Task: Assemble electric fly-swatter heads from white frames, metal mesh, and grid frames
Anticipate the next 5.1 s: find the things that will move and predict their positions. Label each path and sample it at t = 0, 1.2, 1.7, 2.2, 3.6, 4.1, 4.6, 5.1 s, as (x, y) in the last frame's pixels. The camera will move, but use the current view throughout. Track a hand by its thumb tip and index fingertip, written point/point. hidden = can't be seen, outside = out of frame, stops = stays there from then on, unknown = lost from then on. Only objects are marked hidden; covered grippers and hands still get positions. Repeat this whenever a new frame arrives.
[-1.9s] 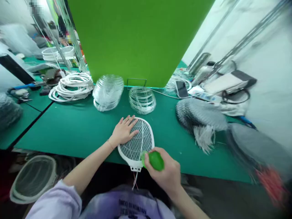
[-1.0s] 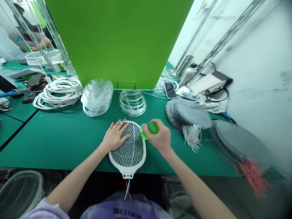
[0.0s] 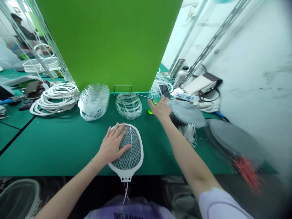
assembled white swatter head: (125, 150) outside outside outside outside outside outside (118, 150)
left hand: (132, 147)/(129, 129) (135, 217)/(139, 208) outside outside (143, 217)/outside outside/(141, 215) outside/(142, 218) (123, 185)/(123, 167)
right hand: (150, 101)/(158, 100) (151, 210)/(141, 198) outside outside outside (147, 218)/(144, 217) outside (130, 165)/(128, 164)

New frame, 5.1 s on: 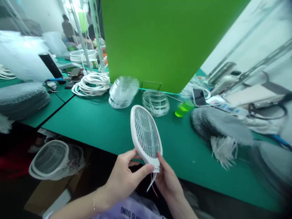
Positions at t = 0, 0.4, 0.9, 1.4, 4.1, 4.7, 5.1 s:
assembled white swatter head: (146, 135) (147, 128) (128, 131) (128, 132) (57, 146) stops
white oval swatter frame: hidden hidden hidden hidden hidden (87, 84) (13, 25)
white oval swatter frame: hidden hidden hidden hidden hidden (86, 82) (9, 19)
left hand: (154, 164)/(151, 151) (134, 151)/(136, 152) (125, 139)/(120, 157) unknown
right hand: (157, 152)/(152, 152) (139, 156)/(139, 155) (127, 143)/(127, 147) (126, 148)/(130, 164) unknown

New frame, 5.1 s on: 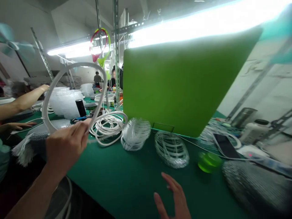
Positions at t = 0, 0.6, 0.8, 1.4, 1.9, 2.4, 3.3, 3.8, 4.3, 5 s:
white oval swatter frame: (74, 101) (134, 179) (136, 196) (136, 201) (140, 200) (139, 200) (142, 204) stops
white oval swatter frame: (75, 102) outside outside stops
oval metal mesh with white wire: hidden hidden hidden (290, 203) (290, 203) (287, 200) outside outside (177, 217) (148, 194)
left hand: (90, 128)/(92, 122) (142, 200)/(146, 192) outside/(153, 218) outside (134, 208)/(135, 184) (128, 198)/(129, 179) (131, 202)/(136, 186) outside/(176, 212) unknown

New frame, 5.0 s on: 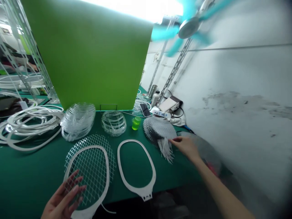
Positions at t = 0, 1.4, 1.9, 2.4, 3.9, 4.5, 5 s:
oval metal mesh with white wire: (160, 128) (160, 127) (167, 118) hidden (160, 127) stops
right hand: (169, 138)/(172, 141) (167, 125)/(174, 127) (175, 111)/(176, 110) unknown

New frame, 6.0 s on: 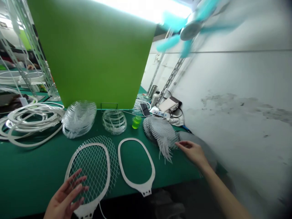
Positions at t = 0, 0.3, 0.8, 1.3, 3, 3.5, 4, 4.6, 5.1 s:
oval metal mesh with white wire: (95, 168) (94, 168) (95, 168) (95, 169) (94, 169) (94, 169) (82, 166) (89, 169) (87, 172)
oval metal mesh with white wire: (163, 133) (164, 133) (161, 127) (160, 126) hidden (163, 127) (140, 159) (137, 161) (137, 161)
left hand: (82, 183)/(78, 172) (81, 182)/(78, 172) (83, 183)/(79, 172) (81, 184)/(78, 173) (79, 184)/(77, 173) (82, 183)/(79, 172) (68, 181)/(63, 168) (63, 181)/(49, 166) (80, 207)/(74, 174)
right hand: (175, 143)/(178, 146) (171, 142)/(175, 137) (168, 138)/(168, 132) (169, 131)/(166, 124) unknown

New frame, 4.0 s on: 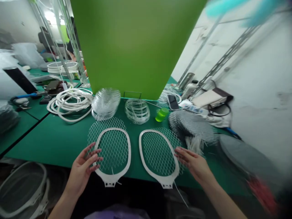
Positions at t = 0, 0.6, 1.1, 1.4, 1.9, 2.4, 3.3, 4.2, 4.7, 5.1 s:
white oval swatter frame: (112, 155) (112, 155) (113, 154) (113, 154) (111, 153) (105, 147) stops
white oval swatter frame: (159, 156) (159, 156) (159, 156) (159, 156) (159, 156) (158, 155) (152, 158) stops
oval metal mesh with white wire: (108, 145) (113, 149) (112, 151) (112, 151) (111, 150) (105, 146) stops
oval metal mesh with white wire: (163, 152) (160, 154) (160, 154) (160, 154) (160, 154) (160, 153) (153, 155) stops
left hand: (99, 154)/(94, 143) (95, 153)/(84, 139) (106, 176)/(102, 150) (106, 176)/(105, 155) (105, 177)/(108, 160) (152, 192)/(154, 175) (146, 179)/(143, 152) (117, 124)/(118, 112) (99, 108)/(104, 105) (95, 101)/(101, 101)
right hand: (180, 149)/(179, 150) (125, 152)/(126, 153) (124, 155)/(126, 159) (125, 155)/(127, 159) (124, 171)/(123, 161) (173, 152)/(177, 156) (165, 154)/(171, 151) (150, 125)/(146, 118) (147, 119)/(142, 118) unknown

